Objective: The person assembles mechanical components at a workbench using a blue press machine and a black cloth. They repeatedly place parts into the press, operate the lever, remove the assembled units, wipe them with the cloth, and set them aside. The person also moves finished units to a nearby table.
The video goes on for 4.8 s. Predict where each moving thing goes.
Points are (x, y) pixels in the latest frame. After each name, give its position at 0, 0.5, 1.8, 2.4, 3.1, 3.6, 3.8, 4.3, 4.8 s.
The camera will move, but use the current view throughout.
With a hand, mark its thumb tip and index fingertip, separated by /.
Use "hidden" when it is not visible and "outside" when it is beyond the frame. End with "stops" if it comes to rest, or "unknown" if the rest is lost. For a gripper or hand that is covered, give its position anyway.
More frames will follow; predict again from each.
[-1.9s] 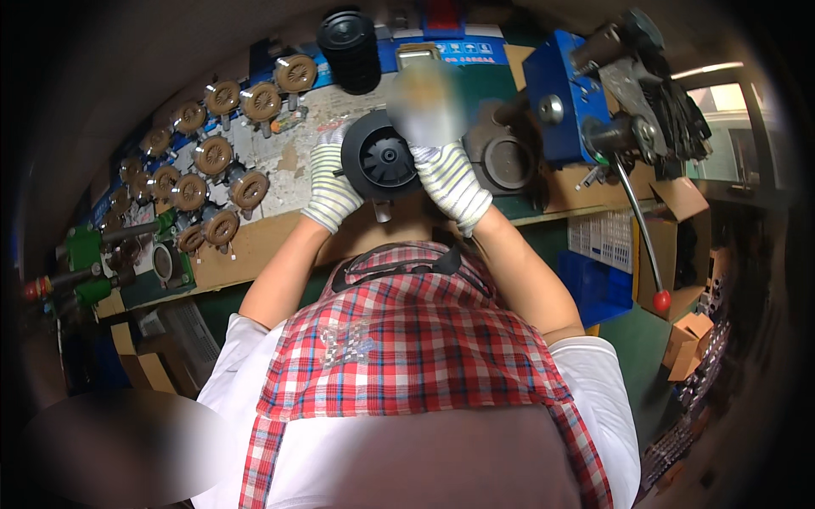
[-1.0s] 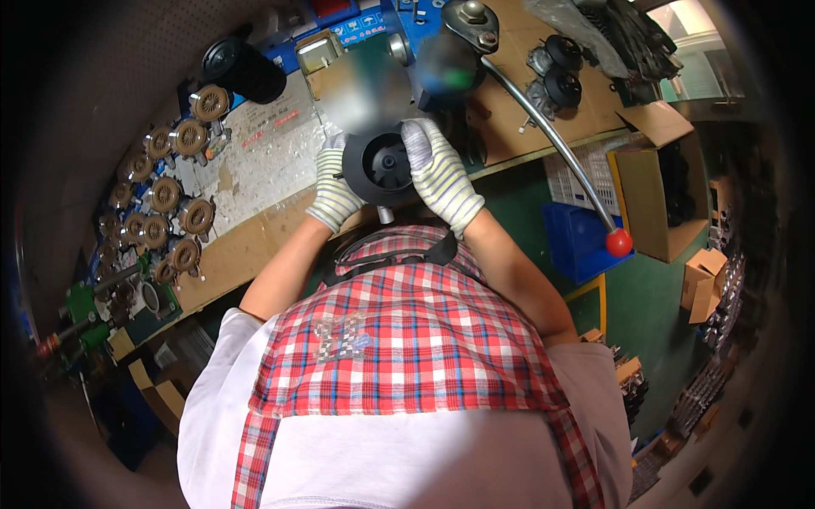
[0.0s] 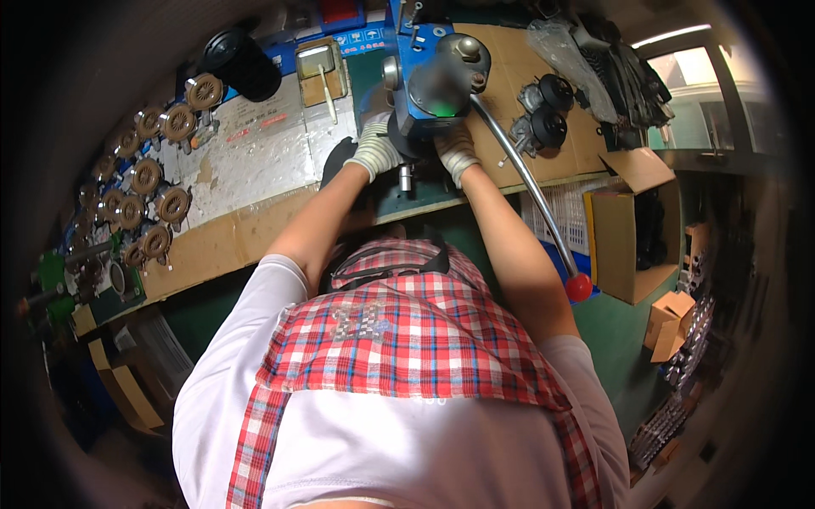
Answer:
metal pump housing with black impeller cover: (410, 143) (392, 133) (406, 137) (399, 137) (390, 170) (278, 186) (246, 196) (257, 190) (491, 135)
steel press lever with red knob: (532, 186) (532, 186) (481, 160) (461, 141) (530, 188) stops
left hand: (420, 146)/(413, 125) (401, 155)/(378, 97) (416, 147)/(395, 107) (392, 136)/(368, 118) (377, 160)/(368, 165) (228, 211)/(254, 193) (233, 212)/(249, 182) (246, 197)/(265, 172) (235, 205)/(251, 201)
right hand: (429, 134)/(438, 105) (416, 134)/(428, 106) (480, 187)/(487, 190) (460, 160)/(464, 160) (485, 204)/(456, 197) (296, 247)/(303, 171) (283, 241)/(259, 205) (302, 224)/(267, 201) (500, 121)/(515, 119)

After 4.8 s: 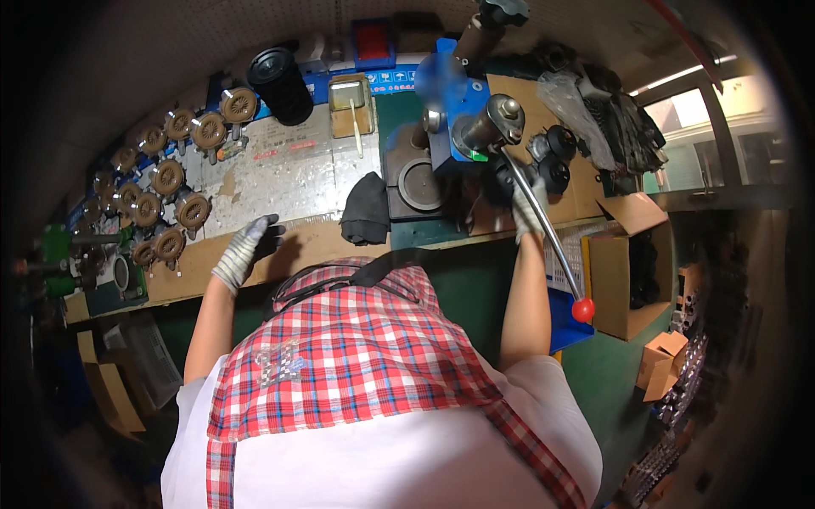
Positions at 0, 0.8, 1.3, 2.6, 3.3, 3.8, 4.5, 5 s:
metal pump housing with black impeller cover: (504, 182) hidden hidden hidden hidden hidden hidden (518, 137)
metal pump housing with brown disc: (192, 210) (212, 203) (261, 217) (288, 196) (241, 207) (260, 188) (333, 212) (423, 212)
black round impeller cover: (271, 66) (271, 66) (271, 66) (271, 66) (271, 66) (256, 75) (333, 197) (434, 178)
small white brush: (355, 126) (355, 126) (360, 115) (306, 145) (364, 116) (360, 119) (353, 123) (353, 123)
left hand: (264, 218)/(277, 218) (225, 216)/(215, 205) (248, 261)/(235, 240) (296, 190)/(297, 185) (241, 210)/(257, 201) (272, 197)/(263, 180) (349, 202)/(343, 176) (433, 216)/(420, 196)
right hand: (514, 169)/(526, 168) (431, 230)/(439, 237) (358, 126)/(372, 128) (329, 146)/(324, 143) (359, 123)/(377, 123) (270, 73)/(267, 59) (357, 160)/(364, 162) (451, 184)/(443, 155)

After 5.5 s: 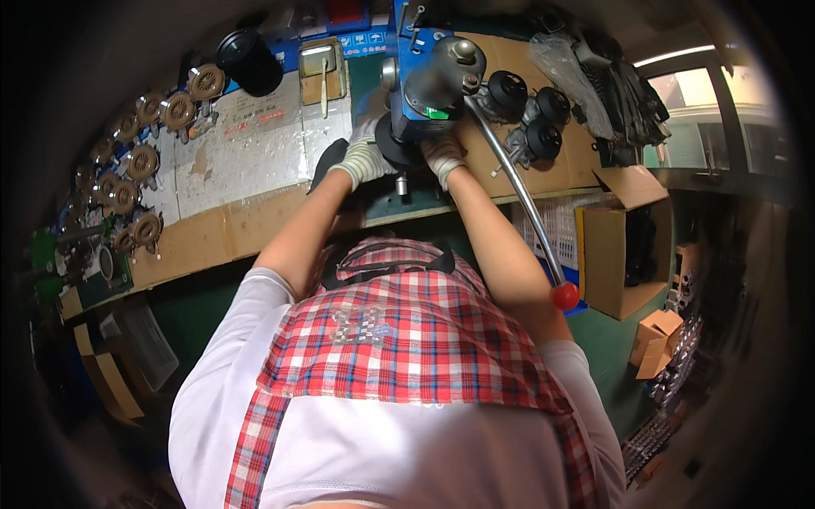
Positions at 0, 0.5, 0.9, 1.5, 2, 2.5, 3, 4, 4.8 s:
metal pump housing with brown disc: (402, 165) (399, 157) (399, 159) (400, 158) (400, 157) (400, 160) (401, 161) (299, 180) (219, 135)
black round impeller cover: (402, 141) (401, 130) (407, 131) (407, 132) (408, 135) (405, 138) (401, 136) (303, 140) (244, 189)
steel press lever with red knob: (523, 193) (523, 193) (496, 184) (477, 168) (465, 167) (459, 155) (472, 170) (520, 196) (520, 196)
left hand: (401, 166)/(385, 121) (410, 148)/(398, 106) (412, 149)/(398, 104) (409, 152)/(395, 106) (409, 154)/(395, 107) (405, 157)/(395, 113) (395, 141)/(385, 123) (291, 142)/(284, 130) (227, 175)/(243, 160)
right hand: (414, 136)/(423, 113) (454, 117)/(451, 111) (492, 230)/(500, 231) (477, 205)/(482, 207) (464, 194)/(472, 190) (456, 176)/(463, 166) (465, 216)/(467, 212) (335, 130)/(346, 133) (266, 191)/(239, 167)

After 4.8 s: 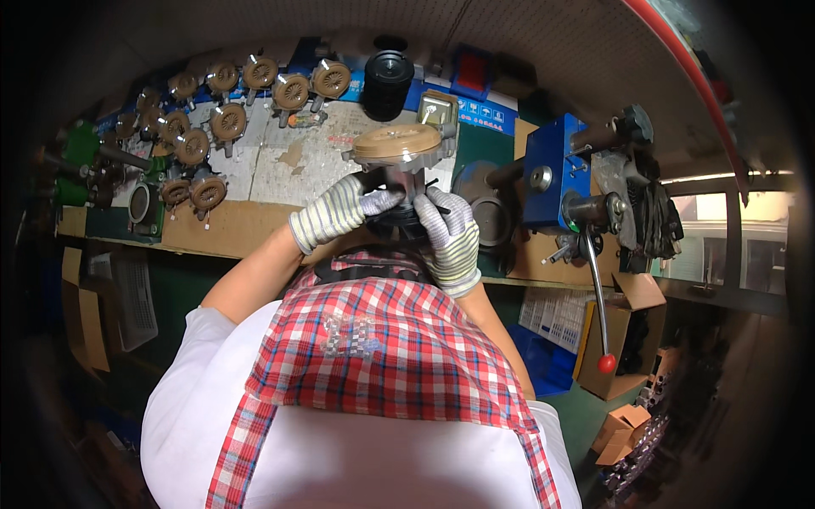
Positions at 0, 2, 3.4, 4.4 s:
metal pump housing with brown disc: (397, 155) (412, 162) (355, 196) (351, 201)
black round impeller cover: (402, 216) (415, 223) hidden (346, 220)
left hand: (401, 198)/(403, 187) (422, 191)/(416, 171) (290, 219)/(297, 210) (339, 165)/(340, 180)
right hand: (418, 226)/(417, 197) (470, 210)/(479, 197) (366, 161)/(362, 176) (380, 172)/(374, 193)

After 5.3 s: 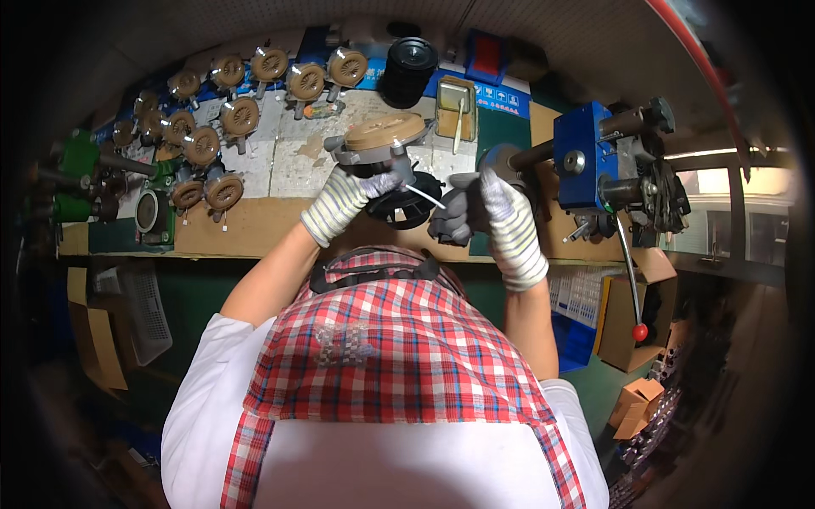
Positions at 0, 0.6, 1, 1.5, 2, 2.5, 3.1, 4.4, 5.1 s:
metal pump housing with brown disc: (381, 143) (507, 227) (566, 233) hidden hidden hidden hidden hidden hidden
metal pump housing with brown disc: (224, 192) (224, 192) (224, 192) (221, 186) (288, 168) (353, 189) (365, 190) (372, 179) (304, 167)
black round impeller cover: (404, 200) (523, 264) (582, 232) hidden hidden hidden hidden hidden hidden
small white brush: (458, 125) (458, 125) (458, 125) (458, 125) (458, 125) (464, 120) (450, 110) (412, 126) hidden
left hand: (399, 180)/(392, 151) (498, 226)/(497, 247) (404, 183)/(405, 192) (221, 180)/(186, 179) (301, 173)/(303, 159) (332, 240)/(339, 234) (349, 208)/(374, 168) (386, 189)/(370, 183) (311, 154)/(317, 154)
right hand: (484, 172)/(453, 186) (519, 263)/(526, 250) (581, 236)/(578, 241) (561, 264)/(555, 268) (465, 215)/(462, 212) (461, 132)/(470, 137) (457, 111)/(456, 108) (432, 138)/(420, 145) (399, 76)/(411, 52)

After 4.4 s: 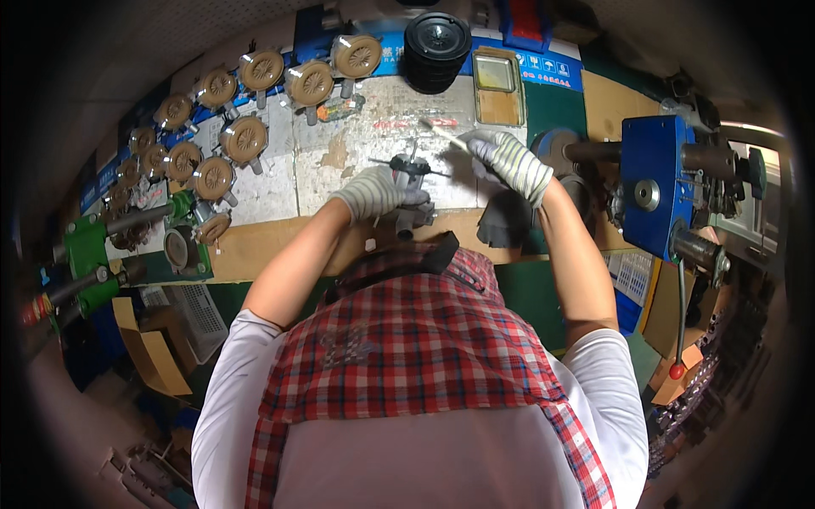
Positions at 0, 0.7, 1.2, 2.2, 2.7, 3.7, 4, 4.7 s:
metal pump housing with brown disc: (407, 191) (327, 192) (385, 169) (554, 219) (552, 209) (570, 216) stops
black round impeller cover: (437, 37) (431, 40) (452, 154) (577, 195) (561, 191) (591, 196) (592, 194) (583, 196)
small white brush: (446, 134) hidden hidden (503, 110) stops
steel press lever with red knob: (681, 312) (681, 312) (681, 312) (681, 312) (681, 312) (646, 258) (634, 245) (604, 216)
left hand: (425, 207)/(405, 195) (331, 183)/(338, 172) (405, 178)/(380, 135) (567, 225)/(550, 194) (565, 201)/(564, 177) (590, 216)/(583, 162) (591, 212)/(585, 161) (579, 221)/(572, 161)
right hand: (471, 143)/(458, 149) (418, 64)/(427, 31) (516, 113)/(475, 102) (589, 184)/(594, 168) (571, 180)/(573, 172) (629, 288)/(623, 291) (622, 271)/(619, 267) (597, 232)/(598, 229)

